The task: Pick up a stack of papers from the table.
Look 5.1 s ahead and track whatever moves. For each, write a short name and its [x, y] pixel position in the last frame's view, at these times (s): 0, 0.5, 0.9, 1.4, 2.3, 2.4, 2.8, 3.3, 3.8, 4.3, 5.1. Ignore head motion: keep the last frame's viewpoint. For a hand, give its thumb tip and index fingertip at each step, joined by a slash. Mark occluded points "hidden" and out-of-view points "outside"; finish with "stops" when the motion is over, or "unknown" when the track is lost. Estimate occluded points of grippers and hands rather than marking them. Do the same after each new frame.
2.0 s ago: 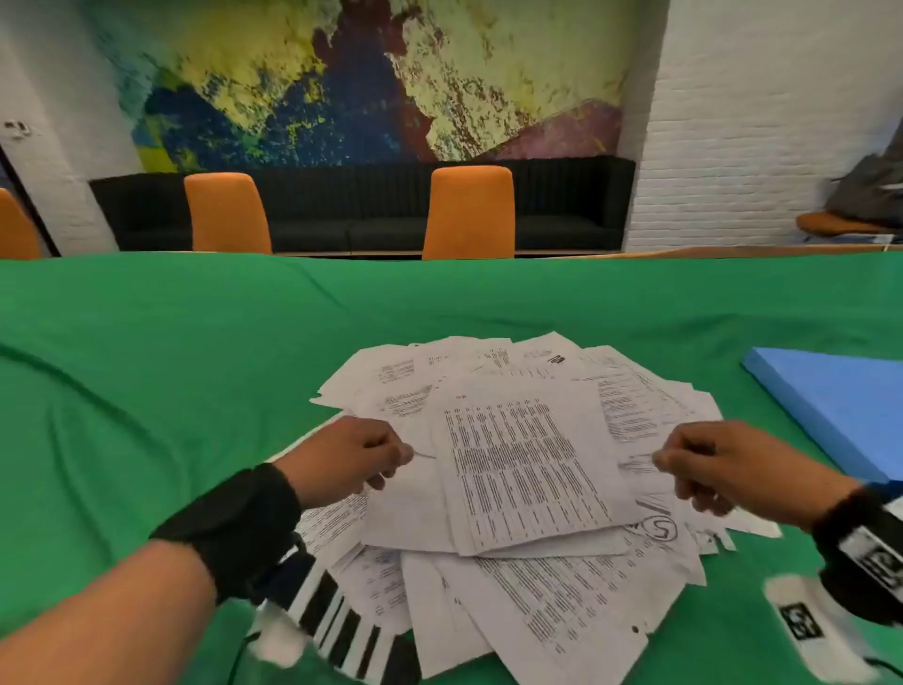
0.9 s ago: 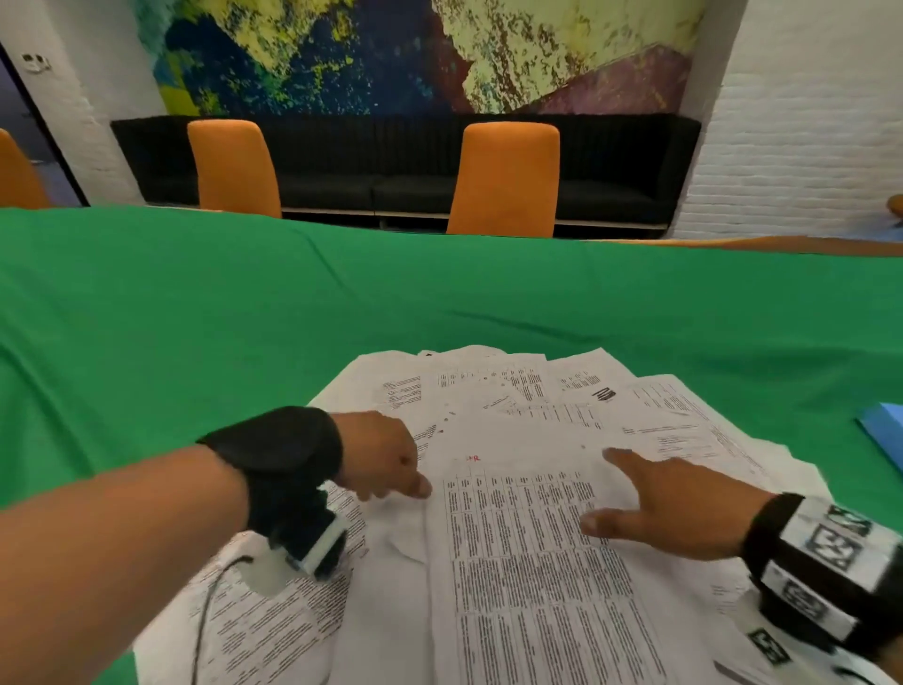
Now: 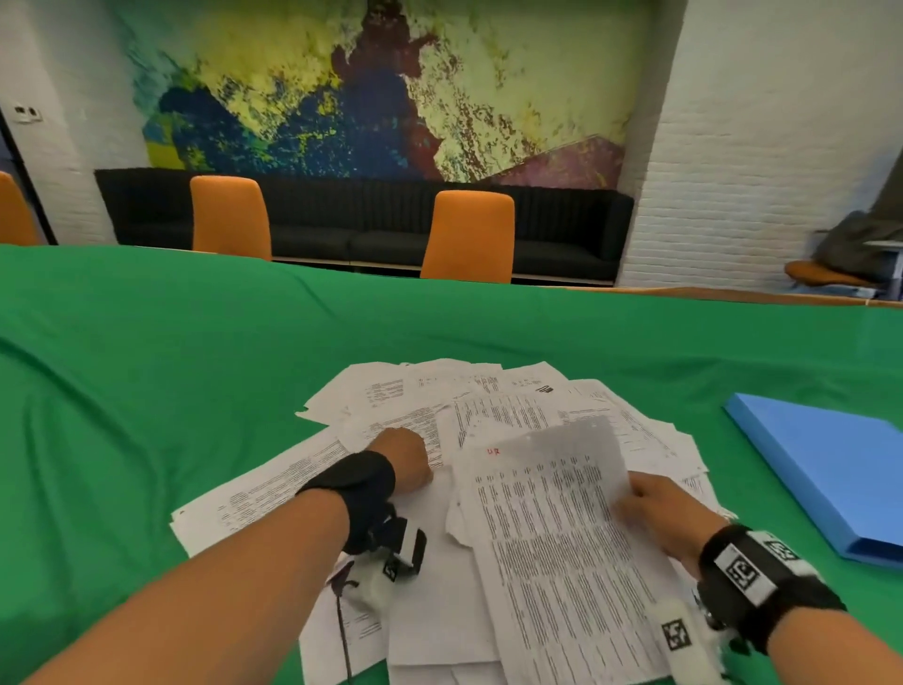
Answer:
stack of printed papers with red HR mark: [564, 558] [572, 471] [736, 343] [471, 534] [522, 522] [517, 524] [482, 389] [663, 447] [622, 573] [620, 565] [623, 559]
loose white sheets with blank back: [444, 586] [456, 549] [450, 500] [352, 559] [388, 524] [389, 524] hidden hidden hidden hidden hidden
sheets with printed table: hidden hidden [489, 445] [489, 445] [489, 445] [489, 445] [489, 445] [489, 445] [506, 436] [506, 402] [479, 436]
left hand: [426, 468]/[417, 477] [387, 490]/[391, 452] [333, 385]/[331, 381] [375, 421]/[387, 422] [355, 437]/[389, 444] [365, 427]/[402, 435] [429, 394]/[424, 374] [399, 491]/[381, 462] [466, 434]/[435, 403] [453, 408]/[444, 410] [432, 427]/[413, 393]
right hand: [615, 502]/[600, 511] [644, 460]/[628, 444] [764, 335]/[733, 332] [490, 459]/[485, 459] [582, 472]/[572, 452] [587, 468]/[573, 446] [592, 404]/[583, 349] [718, 437]/[722, 423] [677, 563]/[672, 556] [675, 562]/[671, 551] [676, 560]/[671, 549]

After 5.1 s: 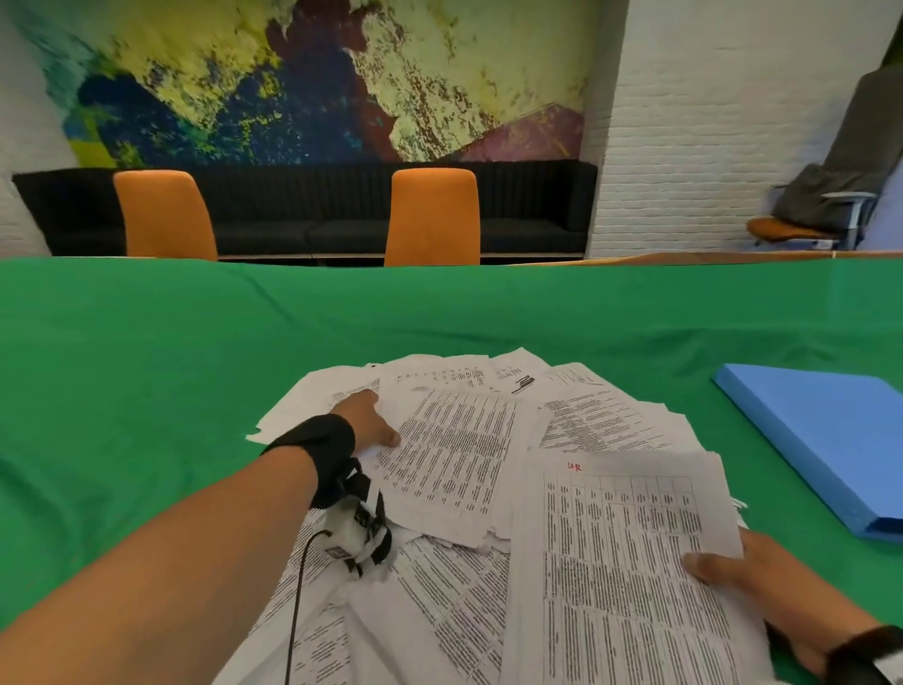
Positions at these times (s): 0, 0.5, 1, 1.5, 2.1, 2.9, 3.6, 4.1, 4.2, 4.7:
stack of printed papers with red HR mark: [628, 579] [590, 501] [509, 602] [461, 560] [437, 495] [633, 571] [670, 560] [605, 481] [538, 501] [647, 532]
sheets with printed table: [451, 455] [387, 507] [338, 579] hidden hidden hidden hidden hidden hidden hidden
left hand: [401, 440]/[377, 401] [325, 499]/[334, 489] [300, 590]/[314, 539] [336, 552]/[354, 508] [360, 495]/[324, 445] [407, 595]/[367, 519] [518, 413]/[477, 417] [455, 409]/[471, 399] [441, 387]/[457, 378] [370, 506]/[361, 510]
right hand: [684, 568]/[677, 553] [637, 493]/[613, 474] [565, 572]/[550, 548] [509, 506]/[510, 475] [506, 505]/[491, 459] [688, 542]/[675, 533] [734, 561]/[728, 561] [687, 425]/[662, 413] [624, 421]/[596, 404] [702, 508]/[690, 502]

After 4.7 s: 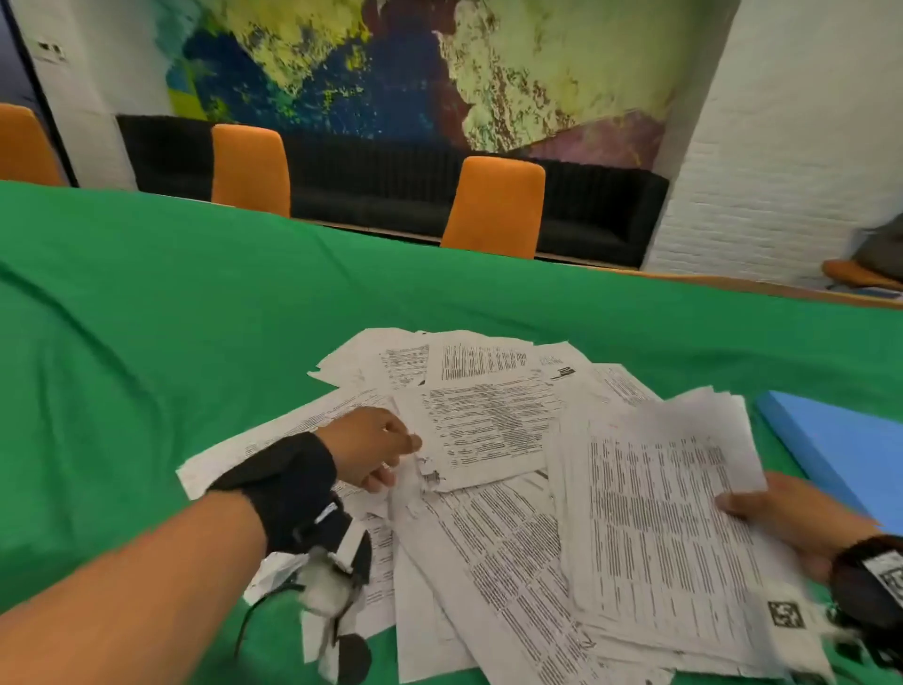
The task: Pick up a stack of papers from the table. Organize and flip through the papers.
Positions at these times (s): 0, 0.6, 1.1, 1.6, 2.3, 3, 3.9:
stack of printed papers with red HR mark: [663, 523] [666, 466] [652, 506] [653, 568] [615, 546] [460, 489] [684, 532]
densely printed sheets: [508, 572] [508, 572] [508, 572] [481, 557] [458, 531] hidden hidden
left hand: [418, 441]/[407, 445] [440, 461]/[456, 439] [456, 555]/[445, 493] [419, 492]/[420, 465] [416, 447]/[412, 410] [355, 409]/[379, 379] [547, 416]/[518, 401]
right hand: [722, 509]/[712, 503] [690, 481]/[664, 469] [709, 504]/[693, 481] [701, 552]/[689, 526] [661, 539]/[648, 516] [540, 471]/[523, 441] [745, 545]/[730, 516]

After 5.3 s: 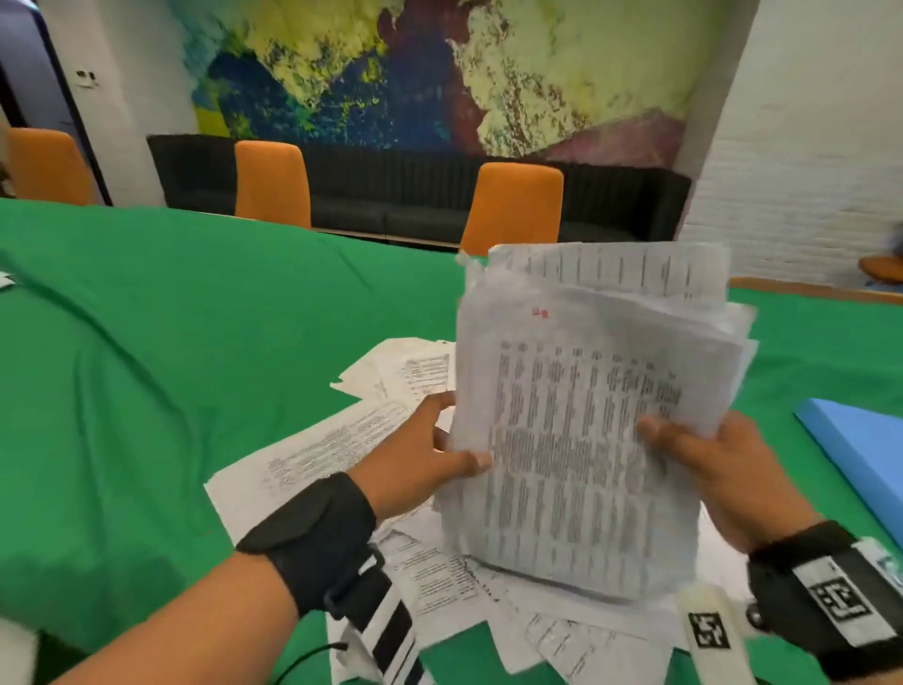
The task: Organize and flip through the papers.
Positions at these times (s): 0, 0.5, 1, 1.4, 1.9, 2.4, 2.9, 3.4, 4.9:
stack of printed papers with red HR mark: [586, 438] [667, 550] [666, 544] [684, 550] [681, 554] [794, 501] [582, 529] [646, 568] [650, 561]
sheets with printed table: [510, 388] [510, 388] [517, 376] [508, 448] [536, 463] [500, 502] hidden hidden hidden
worn sheets with printed table: [303, 466] [303, 466] [303, 466] [303, 466] [303, 466] [303, 466] [303, 466] [371, 471] [364, 462]
left hand: [493, 454]/[471, 398] [471, 392]/[436, 392] [460, 382]/[460, 384] [446, 455]/[442, 468] [503, 438]/[491, 450] [440, 501]/[435, 441] [464, 490]/[472, 434] [351, 456]/[328, 412] [324, 459]/[319, 444]
right hand: [646, 425]/[636, 411] [722, 544]/[719, 537] [728, 538]/[723, 527] [735, 536]/[727, 525] [735, 539]/[724, 523] [884, 502]/[834, 481] [659, 501]/[627, 476] [695, 528]/[687, 516] [703, 544]/[692, 523]

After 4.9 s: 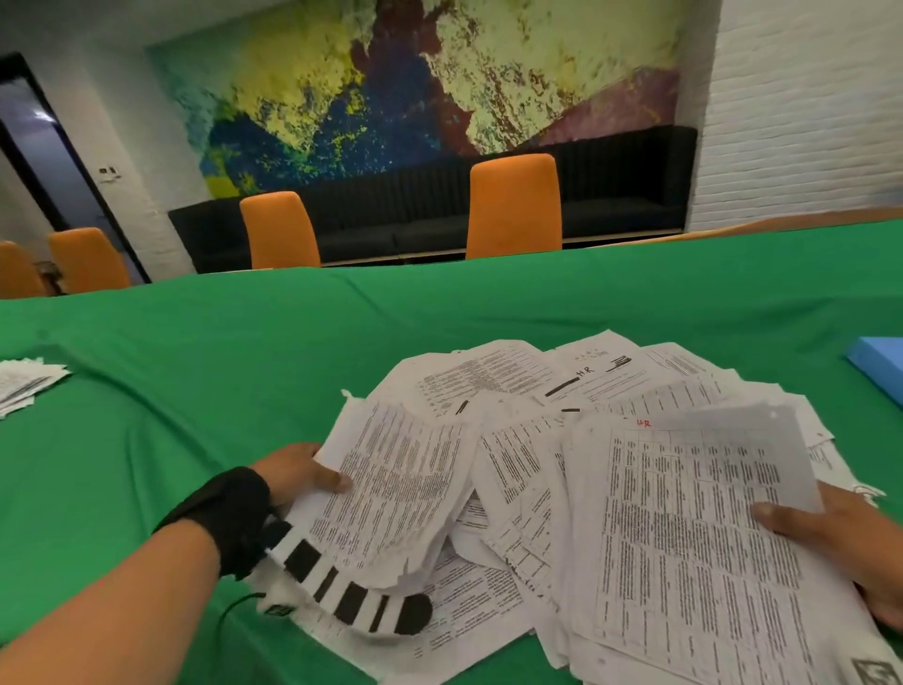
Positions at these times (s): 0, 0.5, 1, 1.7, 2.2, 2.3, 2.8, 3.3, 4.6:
stack of printed papers with red HR mark: [698, 544] [711, 524] [794, 418] [585, 378] [587, 367] [587, 400] [597, 463] [606, 465] [611, 484]
worn sheets with printed table: [388, 487] [417, 458] [507, 504] hidden hidden hidden hidden hidden hidden
left hand: [351, 490]/[346, 476] [358, 482]/[376, 451] [458, 506]/[467, 467] [485, 361]/[433, 312] [463, 356]/[402, 323] [500, 387]/[421, 328] [517, 411]/[362, 310] [519, 364]/[519, 348] [644, 436]/[662, 295]
right hand: [752, 519]/[738, 496] [762, 486]/[749, 451] [707, 427]/[685, 406] [662, 366]/[699, 288] [690, 402]/[681, 327] [672, 421]/[678, 348] [676, 479]/[665, 441] [676, 476]/[664, 438] [660, 480]/[661, 409]

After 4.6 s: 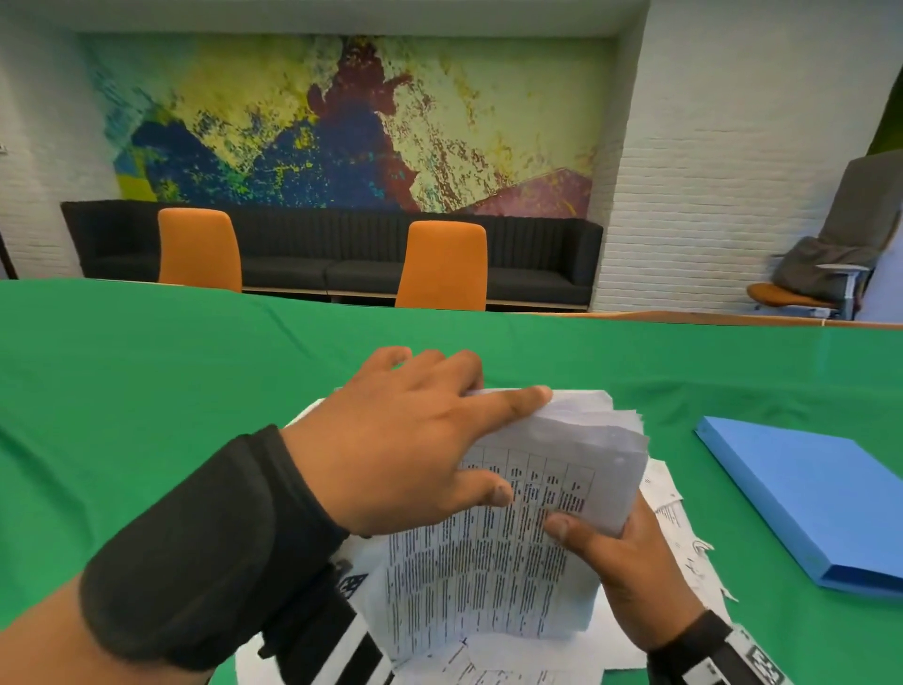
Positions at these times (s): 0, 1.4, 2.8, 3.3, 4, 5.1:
stack of printed papers with red HR mark: [501, 530] [702, 579] [760, 528] [754, 566] [744, 577] [464, 554]
letter sheets with black HR mark: hidden [531, 574] [410, 528] [525, 549] [395, 560] hidden
left hand: [528, 487]/[550, 371] [496, 520]/[466, 488] [350, 487]/[342, 450] [457, 479]/[446, 481] [340, 498]/[325, 507] [402, 512]/[399, 500]
right hand: [542, 528]/[549, 466] [756, 604]/[743, 580] [812, 570]/[791, 529] [809, 606]/[798, 565] [798, 605]/[785, 570] [516, 554]/[501, 532]

